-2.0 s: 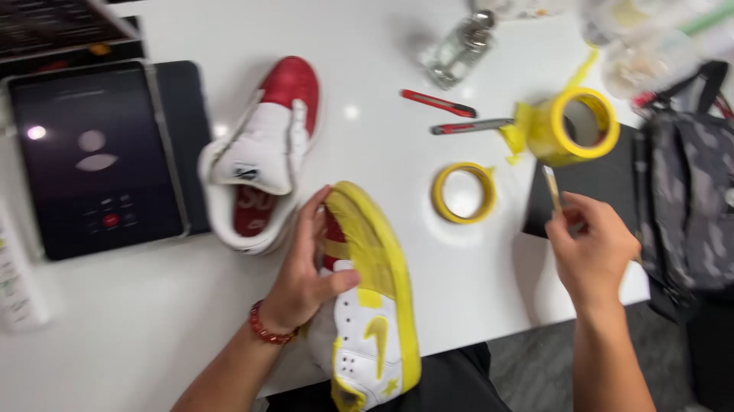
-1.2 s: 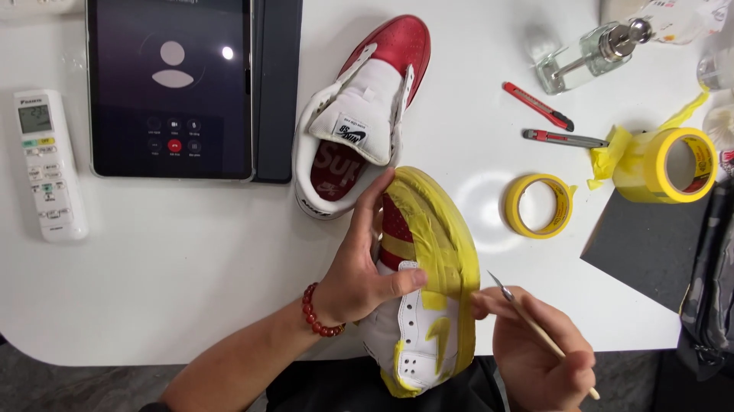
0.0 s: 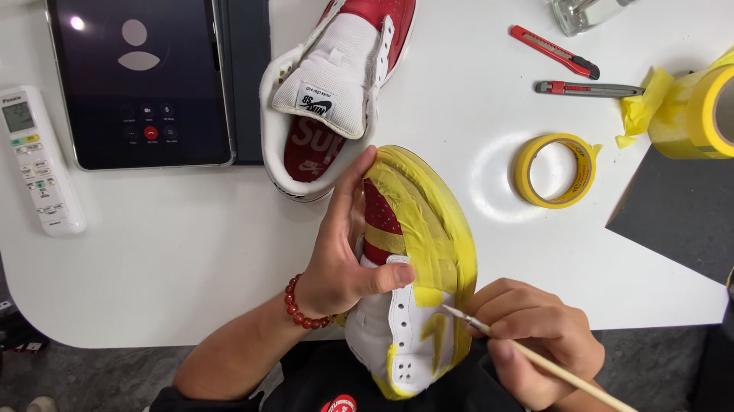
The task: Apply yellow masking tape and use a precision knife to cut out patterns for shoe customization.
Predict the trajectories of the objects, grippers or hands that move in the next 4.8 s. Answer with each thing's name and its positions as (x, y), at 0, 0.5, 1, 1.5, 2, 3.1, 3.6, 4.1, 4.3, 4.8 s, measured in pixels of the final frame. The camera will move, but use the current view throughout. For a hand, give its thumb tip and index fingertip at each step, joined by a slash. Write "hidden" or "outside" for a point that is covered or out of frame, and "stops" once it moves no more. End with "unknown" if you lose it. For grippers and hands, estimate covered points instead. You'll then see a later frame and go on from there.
sneaker covered in yellow masking tape: (413, 272) (411, 272) (416, 264) (415, 260) (415, 259) (420, 259) stops
precision knife with wooden handle: (534, 357) (501, 343) (489, 331) (480, 325) (480, 324) (480, 321) (483, 324) (486, 330) stops
left hand: (410, 272)/(374, 153) (409, 279)/(385, 158) (412, 284)/(386, 164) (410, 283)/(382, 165) (408, 283)/(377, 163) (412, 281)/(381, 166) (413, 277)/(384, 159) stops
right hand: (498, 336)/(501, 329) (465, 322)/(482, 324) (463, 315)/(481, 319) (454, 313)/(475, 311) (456, 314)/(475, 311) (454, 310)/(478, 310) (460, 311)/(483, 315) (467, 312)/(489, 320) (470, 311)/(491, 321) (477, 309)/(499, 320)

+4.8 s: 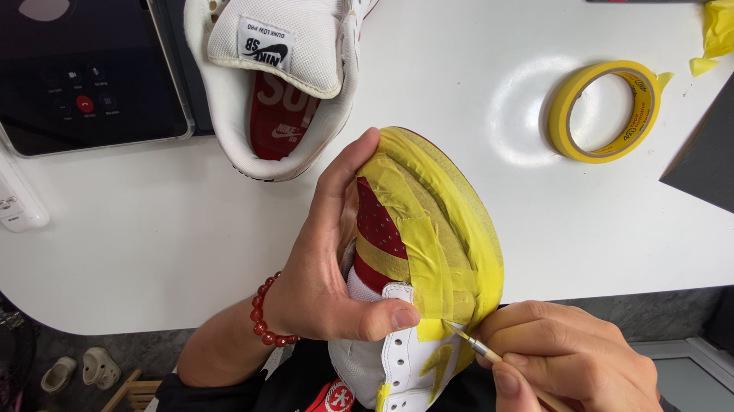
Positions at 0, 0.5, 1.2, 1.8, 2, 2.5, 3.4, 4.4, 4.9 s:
sneaker covered in yellow masking tape: (420, 277) (418, 278) (415, 275) (412, 279) (414, 279) (414, 278) (415, 278) (393, 289) (400, 284)
precision knife with wooden handle: (509, 371) (511, 370) (511, 368) (505, 375) (504, 373) (506, 370) (514, 373) (473, 379) (485, 372)
left hand: (407, 310)/(370, 138) (406, 310)/(366, 138) (402, 305)/(359, 136) (397, 308)/(356, 146) (405, 308)/(358, 147) (405, 305)/(364, 138) (407, 309)/(363, 147) (386, 327)/(361, 140) (389, 321)/(362, 141)
right hand: (491, 342)/(520, 359) (497, 345)/(524, 359) (497, 342)/(526, 358) (492, 359)/(519, 361) (484, 352)/(509, 358) (487, 344)/(515, 358) (501, 349)/(532, 367) (446, 363)/(479, 366) (467, 356)/(506, 364)

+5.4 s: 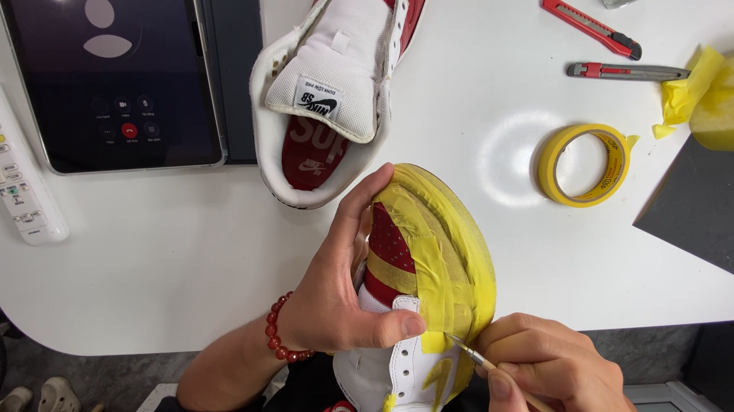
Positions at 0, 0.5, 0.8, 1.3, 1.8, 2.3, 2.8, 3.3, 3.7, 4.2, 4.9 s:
sneaker covered in yellow masking tape: (420, 295) (416, 296) (413, 296) (412, 293) (413, 290) (416, 294) (419, 306) (430, 322) (437, 330) (433, 316) (438, 319)
precision knife with wooden handle: (501, 377) (504, 378) (503, 376) (492, 378) (486, 372) (492, 375) (502, 391) outside outside (525, 398) (529, 384)
left hand: (416, 321)/(386, 171) (411, 322)/(381, 174) (407, 320)/(378, 173) (408, 312)/(376, 169) (410, 313)/(376, 167) (413, 320)/(380, 175) (418, 329)/(385, 175) (430, 340)/(392, 183) (436, 339)/(405, 185) (440, 321)/(390, 171) (432, 345)/(360, 204)
right hand: (489, 357)/(518, 375) (496, 360)/(523, 374) (493, 355)/(518, 373) (474, 360)/(498, 369) (464, 359)/(491, 360) (475, 362)/(503, 369) (476, 368)/(503, 382) (497, 384)/(522, 398) (506, 383)/(530, 397) (475, 384)/(480, 355) outside/(504, 379)

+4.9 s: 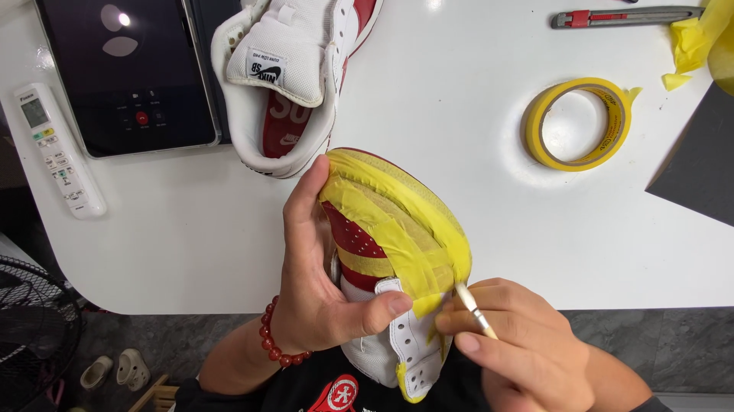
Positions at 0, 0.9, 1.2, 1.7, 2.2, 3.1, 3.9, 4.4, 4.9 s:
sneaker covered in yellow masking tape: (399, 272) (406, 262) (404, 256) (412, 250) (416, 245) (405, 254) (405, 256) (390, 259) (385, 273)
precision knife with wooden handle: (489, 332) (498, 306) (501, 299) (497, 297) (495, 296) (501, 297) (512, 303) (487, 328) (476, 373)
left hand: (399, 299)/(323, 169) (425, 261)/(380, 136) (424, 255)/(379, 136) (430, 253)/(375, 133) (435, 253)/(375, 123) (419, 257)/(361, 139) (418, 268)/(360, 135) (400, 254)/(339, 135) (387, 259)/(330, 145)
right hand: (491, 361)/(467, 329) (436, 269)/(454, 257) (439, 267)/(460, 252) (440, 269)/(465, 261) (432, 275)/(465, 268) (444, 273)/(472, 268) (443, 282)/(487, 274) (419, 308)/(460, 304) (453, 350)/(459, 346)

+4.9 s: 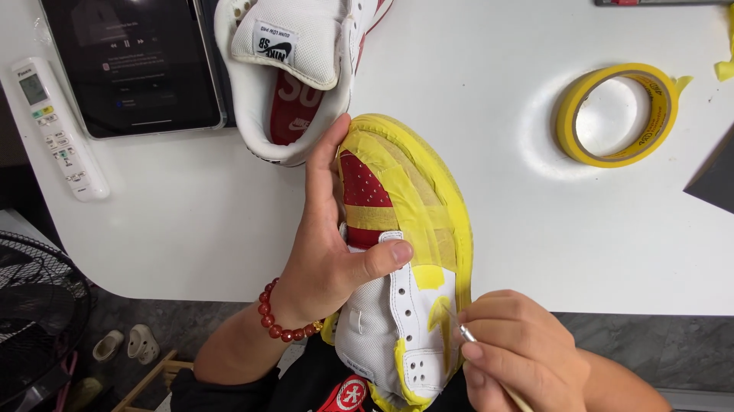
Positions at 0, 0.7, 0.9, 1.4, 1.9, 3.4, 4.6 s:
sneaker covered in yellow masking tape: (399, 261) (401, 241) (403, 240) (405, 240) (409, 244) (434, 241) (435, 246)
precision knife with wooden handle: (491, 368) (460, 354) (459, 352) (466, 346) (495, 312) (524, 328) (499, 330)
left hand: (402, 246)/(346, 125) (413, 252)/(350, 124) (413, 253)/(348, 124) (414, 256)/(348, 123) (426, 256)/(361, 121) (428, 266)/(365, 113) (426, 279)/(372, 131)
right hand: (468, 344)/(474, 340) (453, 360)/(457, 346) (450, 354)/(456, 345) (456, 346)/(463, 341) (431, 306)/(477, 308) (533, 354)/(540, 334) (498, 346)/(522, 329)

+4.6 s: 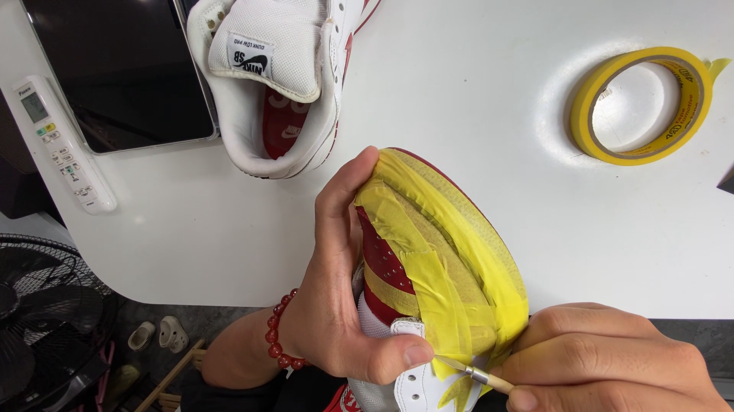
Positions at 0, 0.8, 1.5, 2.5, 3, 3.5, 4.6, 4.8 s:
sneaker covered in yellow masking tape: (434, 291) (434, 292) (429, 306) (437, 307) (427, 299) (435, 301) (438, 294) (439, 294)
precision knife with wooden handle: (505, 387) (505, 387) (560, 396) (560, 318) (618, 408) (592, 392) (585, 392) (582, 394)
left hand: (423, 333)/(366, 158) (426, 331)/(366, 157) (417, 336)/(364, 168) (441, 345)/(377, 162) (415, 318)/(369, 146) (443, 324)/(429, 134) (451, 320)/(425, 139) (453, 323)/(425, 139)
right hand: (503, 406)/(530, 388) (497, 400)/(527, 390) (464, 370)/(472, 367) (448, 360)/(506, 305) (574, 399)/(566, 373) (519, 381)/(529, 371) (511, 362)/(523, 352) (514, 370)/(533, 363)

